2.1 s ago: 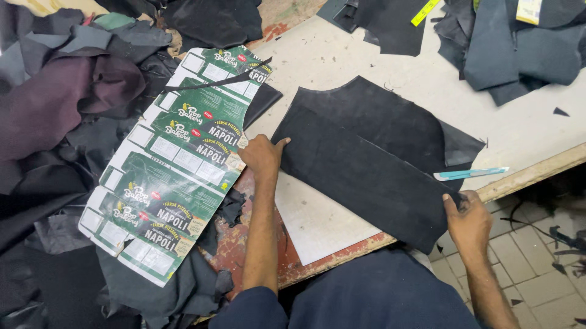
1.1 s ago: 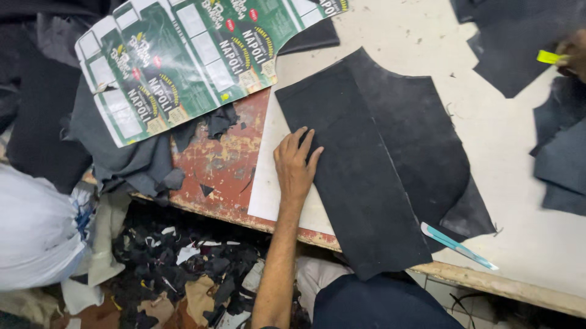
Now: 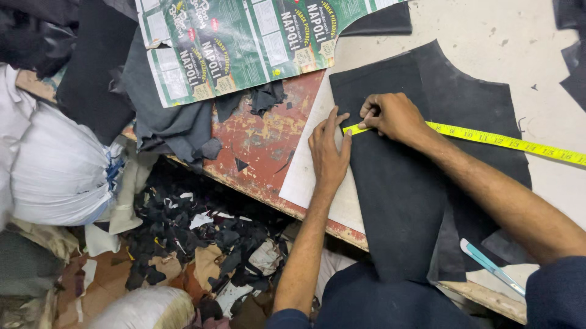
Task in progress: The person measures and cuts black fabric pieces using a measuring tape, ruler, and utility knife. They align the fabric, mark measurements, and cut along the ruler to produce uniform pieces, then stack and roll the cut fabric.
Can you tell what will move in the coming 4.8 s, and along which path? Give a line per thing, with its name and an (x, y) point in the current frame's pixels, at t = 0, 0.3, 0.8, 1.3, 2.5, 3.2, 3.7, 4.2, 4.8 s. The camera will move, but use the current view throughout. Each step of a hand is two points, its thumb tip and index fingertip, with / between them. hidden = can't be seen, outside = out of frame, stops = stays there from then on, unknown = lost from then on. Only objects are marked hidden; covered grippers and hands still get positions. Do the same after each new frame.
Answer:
large black leather panel: (421, 174) (421, 174) (421, 174) (421, 174) (414, 169) (503, 132) (456, 161) (476, 165) (443, 184)
yellow measuring tape: (485, 138) (548, 152) (489, 97) (487, 96) outside stops
light blue utility knife: (493, 267) (493, 267) (493, 267) (493, 267) outside outside stops
left hand: (351, 135)/(333, 107) (348, 134)/(334, 109) (348, 133)/(334, 109) (348, 133)/(334, 109) (342, 94)/(322, 89) outside (411, 74)/(399, 29) (499, 93)/(507, 77) (367, 122)/(367, 98)
right hand: (362, 122)/(365, 115) (384, 128)/(383, 112) (517, 85)/(523, 84) (511, 87)/(519, 83) outside (488, 241)/(498, 209) (506, 238)/(530, 235) (481, 234)/(500, 227) (579, 270)/outside

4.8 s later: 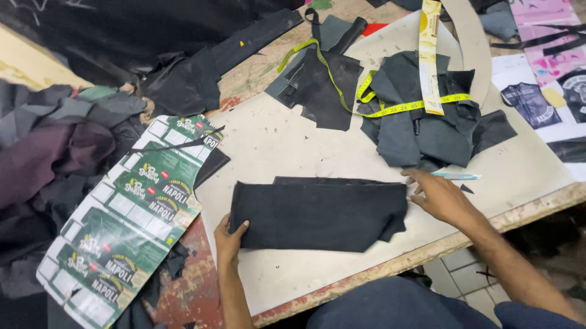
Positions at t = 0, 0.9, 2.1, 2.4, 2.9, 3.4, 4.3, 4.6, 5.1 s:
large black leather panel: (319, 215) (331, 210) (321, 207) stops
yellow measuring tape: (398, 109) outside (431, 25) stops
grey leather piece with uneven edges: hidden (426, 80) (432, 52) (501, 22) (507, 91) (487, 27) (307, 192) (320, 183) (259, 132)
shiny black leather piece: hidden hidden (414, 84) (414, 84) (414, 84) (379, 76) (381, 100) stops
left hand: (247, 220)/(237, 207) (274, 201)/(251, 186) (430, 140)/(428, 128) (391, 118)/(370, 109) (371, 99)/(359, 95) (348, 59)/(347, 56) (261, 211)/(273, 222) (307, 180)/(303, 178) (224, 107)/(205, 77)
right hand: (411, 199)/(406, 174) outside (454, 44)/(450, 47) outside (513, 56)/(503, 70) (507, 6)/(490, 15) (359, 210)/(327, 195) (345, 168)/(322, 138) (305, 108)/(296, 87)

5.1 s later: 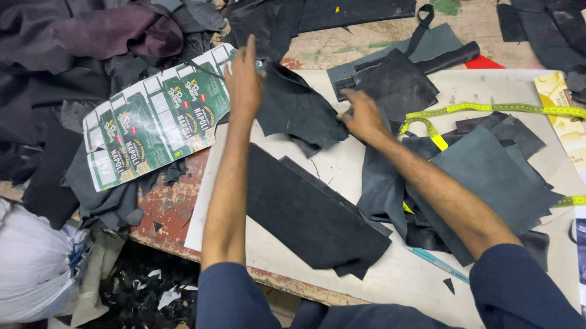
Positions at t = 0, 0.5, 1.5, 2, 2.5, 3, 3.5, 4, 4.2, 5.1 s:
yellow and white cardboard strip: (563, 114) (563, 114) (581, 137) outside (517, 196) stops
grey leather piece with uneven edges: (295, 110) (267, 101) stops
black leather stack with chalk mark: (394, 87) (390, 77) (294, 120) (301, 129) stops
folded grey leather piece: (490, 183) (490, 183) (490, 183) (490, 183) (481, 192) (579, 134) (306, 221) (295, 227) (296, 223) (278, 109)
folded grey leather piece: hidden hidden hidden hidden hidden (482, 191) (482, 191) (482, 191) (482, 191) (486, 180)
left hand: (261, 72)/(254, 37) (331, 212)/(333, 206) unknown
right hand: (342, 114)/(346, 88) (406, 67)/(407, 53) (345, 138)/(319, 127) (568, 173)/(563, 158) (489, 214)/(487, 200) outside/(578, 87) (338, 232)/(348, 202) (276, 268)/(270, 249) (305, 251)/(305, 236) (476, 209)/(487, 198)

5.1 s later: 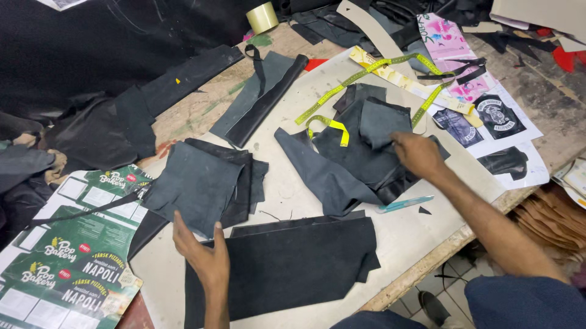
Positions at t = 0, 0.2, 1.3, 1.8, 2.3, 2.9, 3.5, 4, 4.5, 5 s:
folded grey leather piece: (194, 187) (185, 210) stops
folded grey leather piece: (385, 123) (411, 97) (204, 177) stops
long grey leather strip: (325, 178) (325, 178) (325, 178) (344, 213) (348, 186) (333, 252) (286, 281) (281, 279) stops
curved grey leather panel: (362, 155) (362, 155) (362, 155) (362, 155) (362, 155) (362, 155) (362, 155) (358, 145) (377, 120) (336, 147)
left hand: (217, 226)/(175, 215) (216, 243)/(189, 229) (233, 228)/(226, 213) (331, 225)/(337, 220) (299, 222)/(295, 208) (219, 317)/(216, 296) (366, 301)/(344, 281) (354, 304)/(344, 298) (342, 261)/(327, 254) (364, 253)/(340, 242)
right hand: (396, 145)/(395, 134) (428, 90)/(429, 82) (313, 202)/(306, 190) (371, 244)/(353, 234) (415, 160)/(398, 153) (444, 231)/(422, 226) (266, 278)/(233, 279) (375, 130)/(383, 116) (395, 85)/(397, 76) (328, 95)/(329, 102)

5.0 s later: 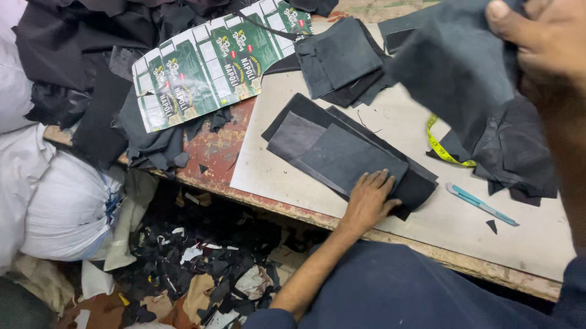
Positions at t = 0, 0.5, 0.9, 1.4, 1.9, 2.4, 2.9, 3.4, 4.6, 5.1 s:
curved grey leather panel: (458, 69) (340, 164) (364, 174) (390, 186) (393, 197) (398, 208) (359, 197) (247, 111) (253, 110) (253, 114)
left hand: (398, 197)/(390, 174) (258, 161)/(284, 142) (300, 155)/(299, 144) (388, 222)/(408, 210) (390, 236)/(419, 224) (363, 179)/(363, 172) (315, 169)/(317, 167) (268, 86)/(268, 80) (282, 95)/(283, 89) (284, 99)/(284, 95)
right hand: (498, 11)/(494, 24) (391, 165)/(387, 161) (416, 187)/(419, 168) (439, 169)/(434, 166) (434, 215)/(452, 194) (445, 206)/(451, 199) (394, 219)/(392, 206) (245, 146)/(244, 142) (242, 150)/(250, 143) (239, 154)/(247, 146)

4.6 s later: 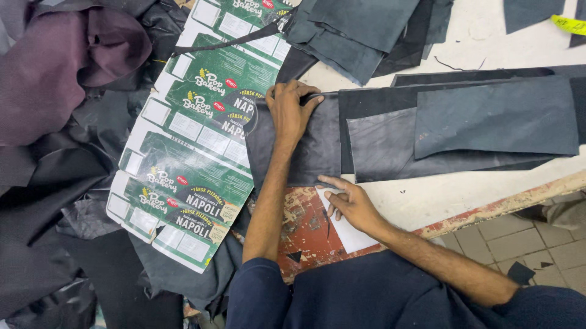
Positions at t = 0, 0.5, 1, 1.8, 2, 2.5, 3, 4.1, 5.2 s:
curved grey leather panel: (302, 142) (306, 145) (306, 146) (307, 146) (308, 147) (307, 144) (307, 141) (417, 152) (433, 119)
left hand: (321, 98)/(316, 90) (327, 100)/(323, 96) (327, 101)/(322, 98) (327, 101)/(323, 97) (327, 101)/(322, 98) (328, 102)/(322, 96) (328, 100)/(321, 94) (448, 103)/(456, 69) outside
right hand: (326, 195)/(320, 178) (328, 202)/(322, 184) (330, 201)/(323, 186) (332, 198)/(324, 185) (334, 197)/(324, 185) (329, 226)/(327, 192) (322, 238)/(328, 191) (453, 144)/(462, 136) outside

